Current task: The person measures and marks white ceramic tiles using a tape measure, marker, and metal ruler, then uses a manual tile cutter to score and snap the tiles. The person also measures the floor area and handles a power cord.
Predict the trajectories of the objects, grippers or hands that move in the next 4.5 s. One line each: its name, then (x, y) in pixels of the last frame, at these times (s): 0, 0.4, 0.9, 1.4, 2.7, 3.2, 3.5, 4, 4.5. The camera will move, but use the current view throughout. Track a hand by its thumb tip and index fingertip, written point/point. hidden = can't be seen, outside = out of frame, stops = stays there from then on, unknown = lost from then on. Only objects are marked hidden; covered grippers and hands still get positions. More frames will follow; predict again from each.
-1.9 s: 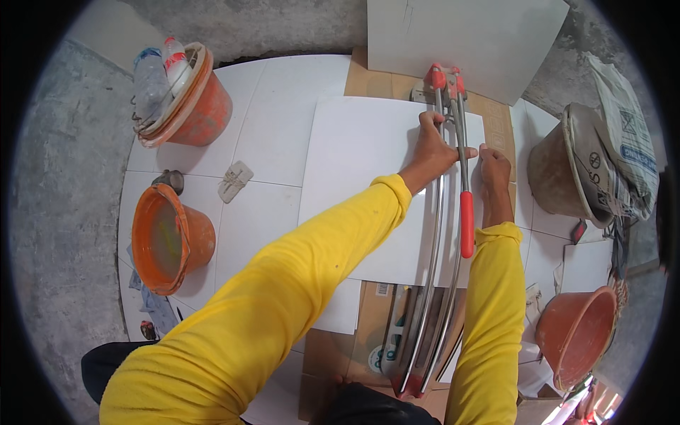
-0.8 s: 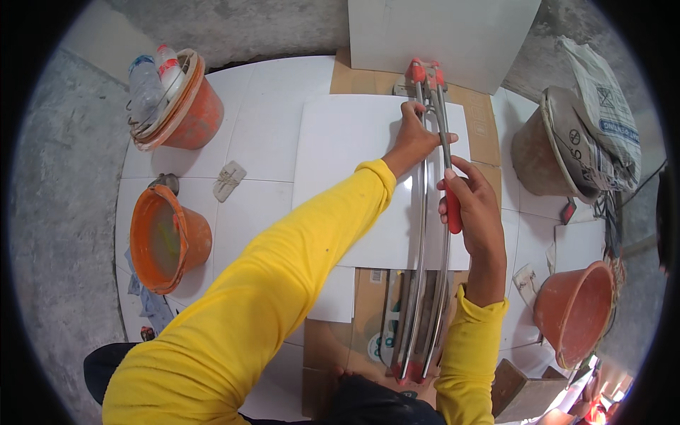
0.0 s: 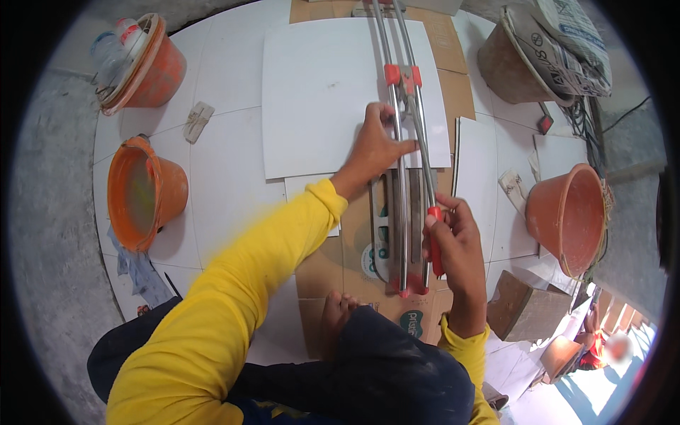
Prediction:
tile cutter lever with red grip: (427, 175) (428, 240) (429, 253) (429, 251) (432, 255) (433, 250) (427, 249) stops
left hand: (419, 147)/(389, 111) (422, 202)/(397, 169) (432, 213)/(400, 181) (431, 212)/(400, 181) (438, 219)/(399, 174) (437, 215)/(399, 171) (430, 215)/(396, 175) (430, 218)/(398, 173) (415, 215)/(394, 171)
right hand: (431, 218)/(433, 199) (427, 287)/(432, 269) (431, 294)/(433, 282) (431, 293)/(432, 283) (450, 162)/(452, 158) (449, 160)/(451, 156) (459, 237)/(450, 229) (433, 302)/(436, 285) (431, 299)/(437, 279)

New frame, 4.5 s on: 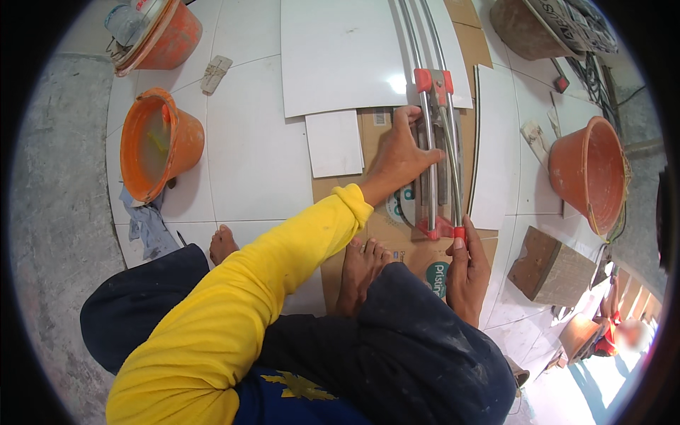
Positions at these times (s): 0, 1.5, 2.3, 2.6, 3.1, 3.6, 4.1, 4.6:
tile cutter lever with red grip: (455, 189) (444, 182) (429, 37) outside (423, 1) (423, 1) (414, 16) (417, 17)
right hand: (460, 239)/(465, 221) (452, 253)/(458, 225) (442, 84)/(445, 75) (426, 30)/(431, 25) (462, 31)/(462, 34) (462, 82)/(467, 82) (436, 68)/(441, 55) (423, 62)/(428, 38)

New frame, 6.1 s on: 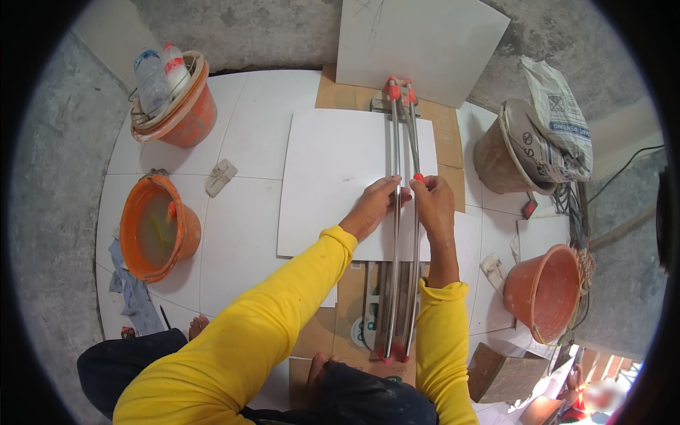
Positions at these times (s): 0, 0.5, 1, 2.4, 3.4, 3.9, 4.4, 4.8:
large white ceramic tile: (356, 182) (356, 182) (356, 182) (356, 182) (350, 180) (345, 180) (270, 186) (295, 198)
tile cutter lever with red grip: (415, 161) (416, 160) (415, 163) (416, 167) (425, 130) (430, 136) (415, 162) (414, 159)
left hand: (397, 177)/(405, 181) (401, 168)/(410, 180) (419, 170)/(415, 181) (428, 187)/(424, 193) (280, 175)/(281, 191) (278, 165)/(286, 183) (200, 210)/(209, 210) (223, 245)/(241, 234)
right hand: (416, 181)/(423, 186) (413, 171)/(421, 174) (412, 183)/(406, 184) (412, 199)/(412, 189) (442, 140)/(420, 167) (443, 146)/(422, 172) (415, 190)/(421, 197) (397, 284)/(368, 274)

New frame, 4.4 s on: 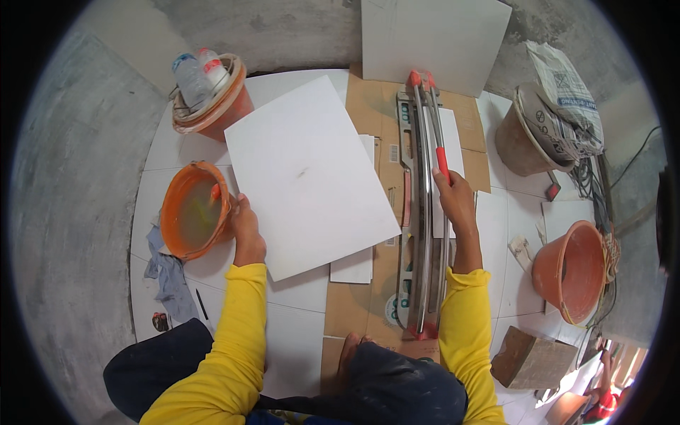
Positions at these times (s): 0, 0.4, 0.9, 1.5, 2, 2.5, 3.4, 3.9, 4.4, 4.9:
large white ceramic tile: (308, 175) (332, 184) (365, 210) (326, 268) (316, 254) (325, 252) hidden hidden hidden hidden
black and red tape measure: (160, 321) (160, 321) (160, 321) (160, 321) (160, 321) (160, 321) (175, 301) (178, 361) (181, 367) (178, 372)
left hand: (243, 194)/(251, 196) (265, 223)/(282, 215) (234, 231)/(266, 205) (250, 290)/(259, 296) (249, 274)/(251, 294) (256, 262)/(253, 283) (179, 305)/(171, 300) (170, 364)/(181, 354) (180, 372)/(180, 369) (176, 382)/(187, 372)
right hand: (442, 169)/(449, 178) (429, 256)/(402, 249) (465, 252)/(447, 239) (393, 244)/(398, 243) (379, 227)/(387, 228) (389, 230)/(405, 224) (168, 307)/(164, 297) (179, 373)/(169, 360) (190, 375)/(169, 362) (173, 378)/(168, 361)

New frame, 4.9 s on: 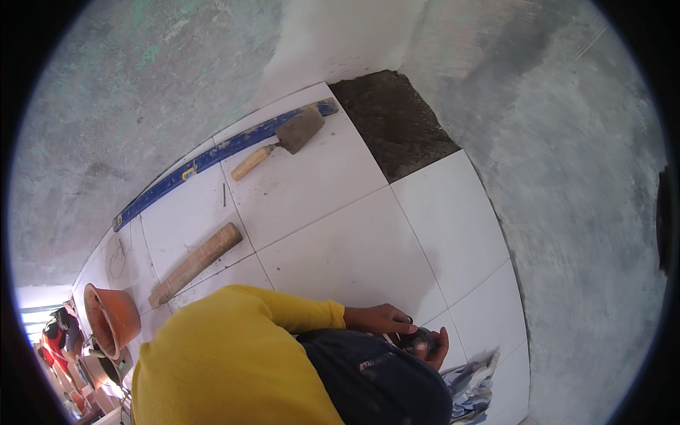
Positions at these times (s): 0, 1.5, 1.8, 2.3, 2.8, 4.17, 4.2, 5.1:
black and red tape measure: (419, 341) (400, 316) (430, 342) (446, 326) (440, 268) (437, 264) (436, 264) (430, 265)
left hand: (418, 327)/(407, 335) (396, 313)/(391, 309) (366, 197)/(370, 198) (369, 206)/(364, 193) (380, 223)/(375, 212) stops
right hand: (422, 343)/(441, 329) (393, 321)/(405, 306) (423, 353)/(438, 335) (442, 324)/(444, 318) (437, 266)/(435, 262) (435, 265)/(437, 259) (434, 265)/(437, 259) (427, 267)/(432, 261)

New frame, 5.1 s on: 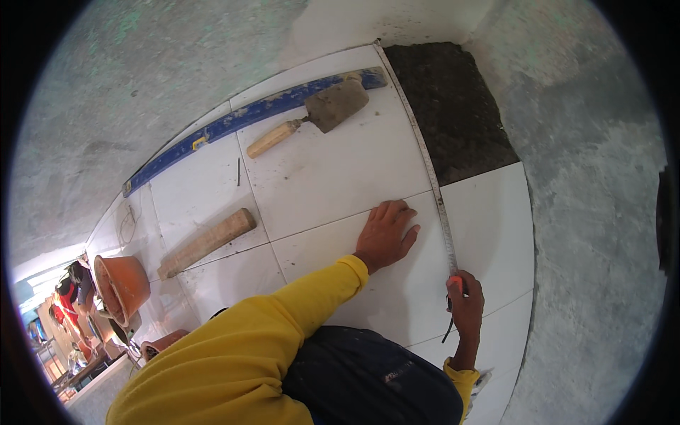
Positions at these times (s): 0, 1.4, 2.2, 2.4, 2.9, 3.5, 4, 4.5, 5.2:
black and red tape measure: (455, 287) (455, 286) (471, 282) (501, 276) (512, 275) (524, 264) (530, 257) (529, 249) (528, 246)
right hand: (451, 284)/(458, 276) (448, 285)/(462, 274) (471, 278)/(473, 269) (501, 268)/(500, 264) (515, 264)/(511, 262) (523, 253)/(522, 251) (528, 251)/(531, 247) (526, 245)/(532, 241) (526, 242)/(534, 238)

